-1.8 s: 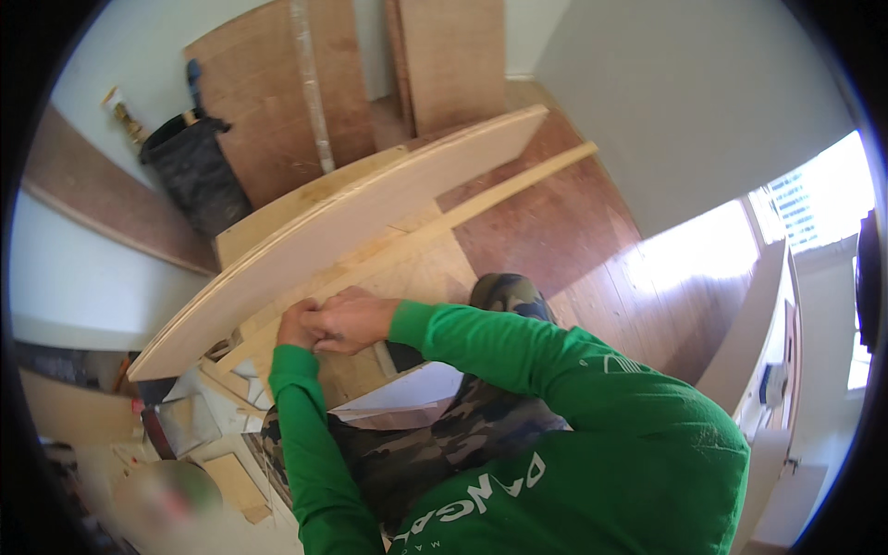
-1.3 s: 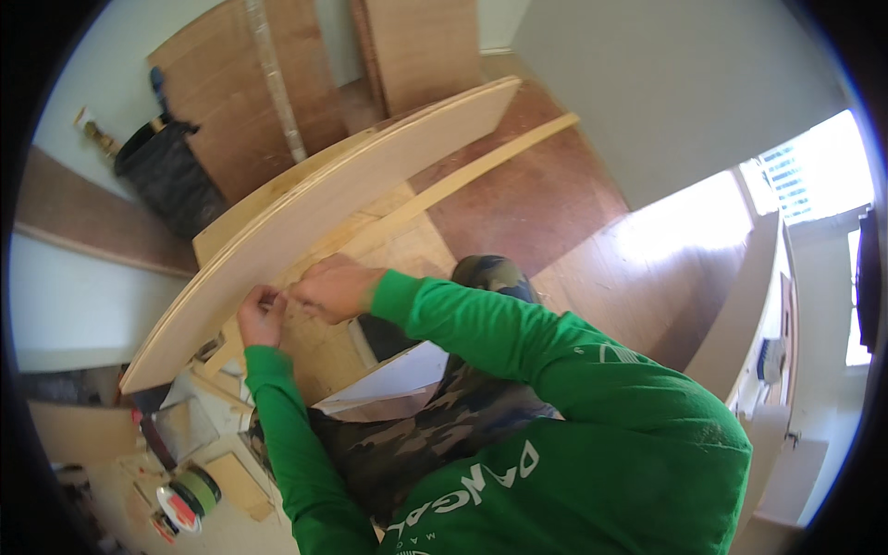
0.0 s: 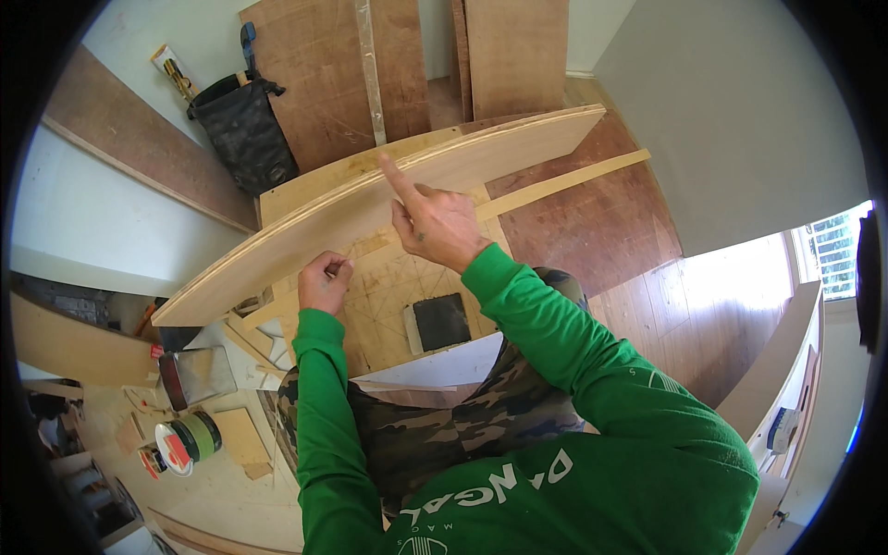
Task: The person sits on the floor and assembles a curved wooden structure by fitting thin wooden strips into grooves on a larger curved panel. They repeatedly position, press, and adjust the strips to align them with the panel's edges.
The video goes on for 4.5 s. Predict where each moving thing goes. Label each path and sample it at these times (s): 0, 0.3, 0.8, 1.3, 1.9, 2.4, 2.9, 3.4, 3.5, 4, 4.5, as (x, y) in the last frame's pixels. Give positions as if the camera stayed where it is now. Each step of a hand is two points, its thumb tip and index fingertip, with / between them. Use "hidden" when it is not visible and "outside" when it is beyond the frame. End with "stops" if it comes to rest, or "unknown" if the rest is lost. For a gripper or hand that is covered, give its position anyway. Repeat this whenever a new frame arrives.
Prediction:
thin wooden veneer strip: (486, 211) (486, 211) (486, 211) (486, 211) (486, 211) (486, 211) (415, 243) (425, 240) (423, 242) (444, 241) (436, 247)
left hand: (348, 264)/(345, 267) (343, 255)/(339, 250) (315, 259)/(279, 220) (312, 256)/(279, 221) (333, 258)/(329, 250) (338, 279)/(331, 265) (341, 284)/(334, 267) (335, 286)/(330, 271) (332, 287)/(328, 271) (305, 297)/(300, 272) (366, 297)/(363, 291)
right hand: (400, 209)/(388, 161) (402, 213)/(389, 165) (396, 210)/(386, 160) (404, 257)/(381, 235) (419, 275)/(407, 251) (408, 262)/(411, 250) (429, 237)/(428, 225) (423, 236)/(417, 225) (420, 241)/(411, 229) (410, 260)/(389, 240) (386, 269)/(364, 246)

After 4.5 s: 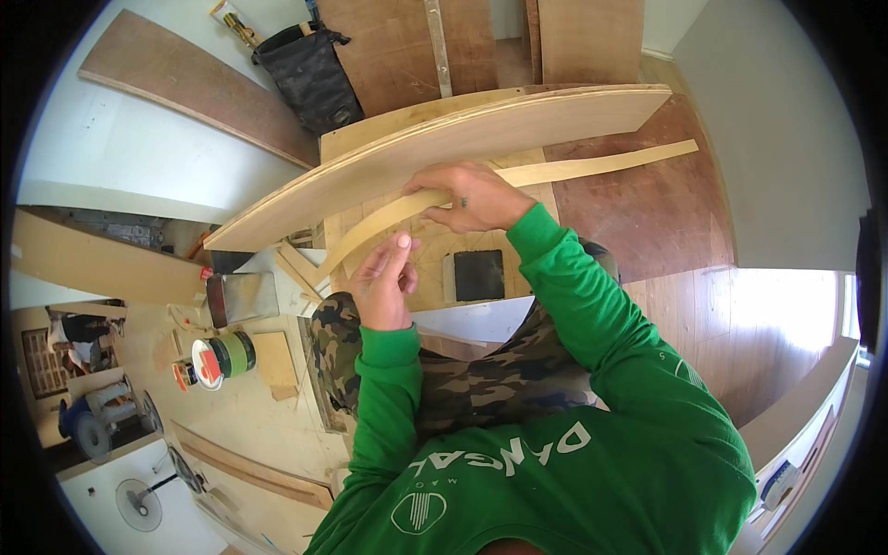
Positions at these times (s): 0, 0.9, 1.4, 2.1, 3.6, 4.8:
thin wooden veneer strip: (441, 197) (378, 237) (360, 251) (347, 224) (617, 236) (466, 266)
left hand: (405, 240)/(405, 234) (390, 234)/(394, 233) (391, 235)/(396, 228) (341, 277)/(352, 280) (256, 312)/(249, 280) (182, 341)/(176, 320)
right hand: (429, 215)/(411, 192) (424, 218)/(407, 193) (424, 218)/(408, 194) (427, 214)/(407, 188) (494, 232)/(474, 196) (646, 243)/(641, 212)

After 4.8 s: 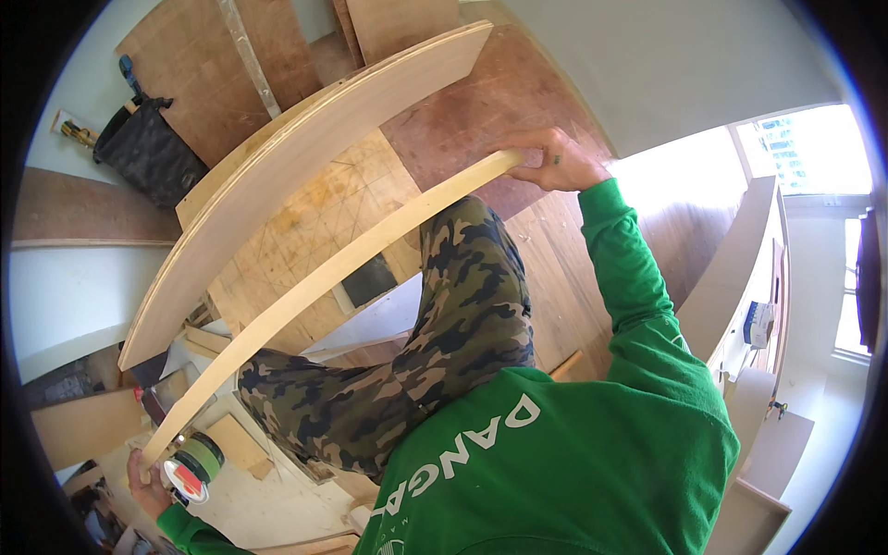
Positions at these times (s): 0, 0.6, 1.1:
thin wooden veneer strip: (319, 282) (221, 307) (254, 299)
left hand: (152, 470)/(136, 453) (153, 406)/(135, 391) (170, 400)/(149, 375)
right hand: (511, 174)/(495, 147) (558, 134)/(549, 113) (565, 143)/(563, 114)

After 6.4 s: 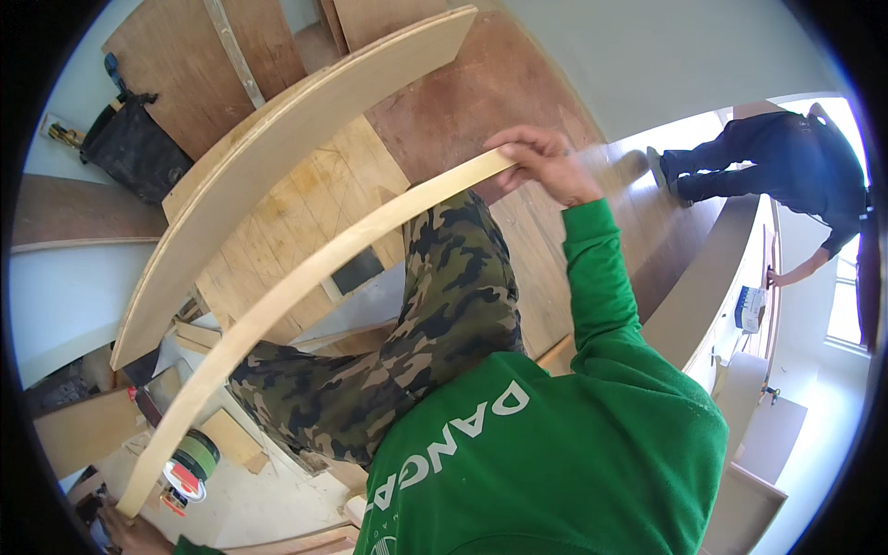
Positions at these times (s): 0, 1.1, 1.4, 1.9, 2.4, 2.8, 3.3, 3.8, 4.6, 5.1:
thin wooden veneer strip: (298, 284) (417, 265) (400, 279) (381, 287) (374, 289) (375, 288) (405, 284) stops
right hand: (507, 145)/(492, 144) (556, 177)/(566, 150) (483, 263)/(471, 221) (507, 253)/(505, 217) (507, 229)/(510, 208) (528, 176)/(532, 172) (469, 224)/(481, 230) (486, 230)/(482, 229) (483, 227)/(488, 235) (513, 207)/(517, 226)

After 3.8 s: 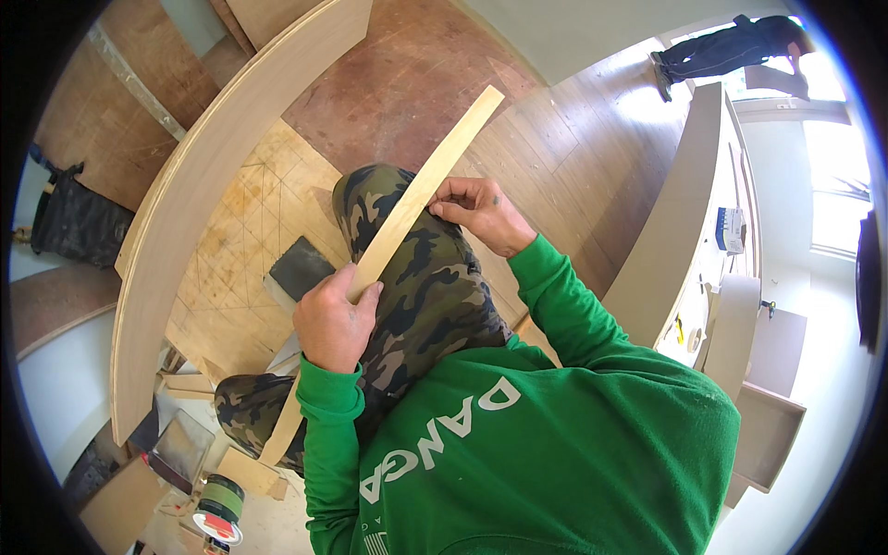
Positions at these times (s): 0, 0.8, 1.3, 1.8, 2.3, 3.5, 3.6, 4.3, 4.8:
thin wooden veneer strip: (359, 284) (364, 286) (363, 284) (366, 283) (390, 245) (338, 324) (338, 324) (323, 343) (382, 224)
left hand: (375, 287)/(355, 269) (376, 290)/(357, 274) (377, 290)/(355, 272) (377, 289)/(357, 272) (409, 250)/(384, 204) (413, 216)/(407, 193) (414, 214)/(408, 195) (415, 217)/(401, 191) (406, 209)/(385, 183)
right hand: (430, 206)/(427, 205) (427, 203)/(435, 210) (455, 175)/(464, 194) (423, 200)/(428, 207) (428, 201)/(438, 207) (429, 201)/(439, 206) (430, 201)/(439, 207) (461, 175)/(468, 195) (465, 190)/(481, 201)

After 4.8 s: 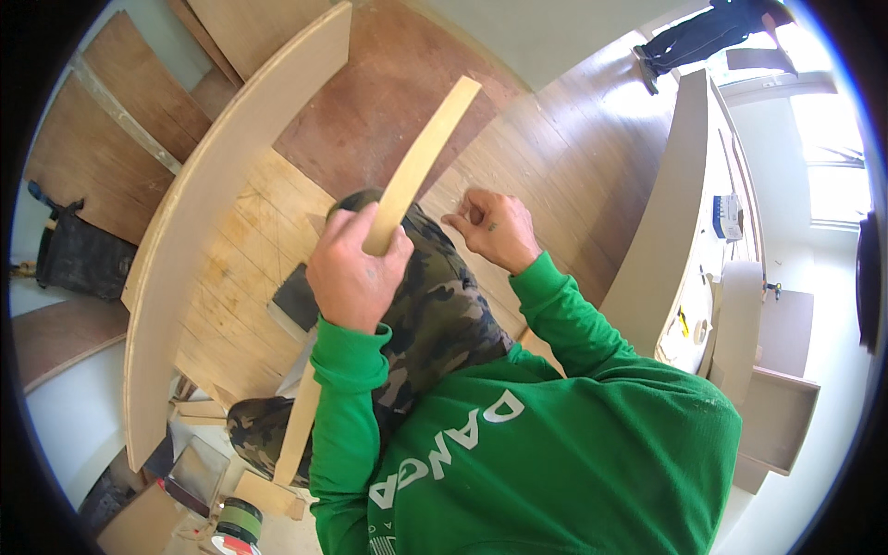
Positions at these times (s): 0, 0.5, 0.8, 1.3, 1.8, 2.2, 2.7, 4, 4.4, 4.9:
thin wooden veneer strip: (375, 247) (363, 242) (361, 242) (371, 247) (342, 318) (341, 341) (270, 270) (184, 249) (186, 255) (210, 288)
left hand: (396, 231)/(374, 207) (386, 234)/(368, 208) (387, 233)/(372, 207) (395, 242)/(379, 215) (395, 220)/(377, 229) (391, 229)/(380, 238) (267, 431)/(245, 414) (146, 478)/(124, 462) (159, 473)/(143, 468) (186, 504)/(175, 497)
right hand: (455, 206)/(472, 216) (498, 117)/(505, 87) (491, 84)/(485, 65) (476, 65)/(465, 71) (501, 78)/(477, 66) (514, 48)/(503, 37) outside (365, 10)/(365, 12) (386, 3)/(383, 4) (403, 18)/(403, 20)

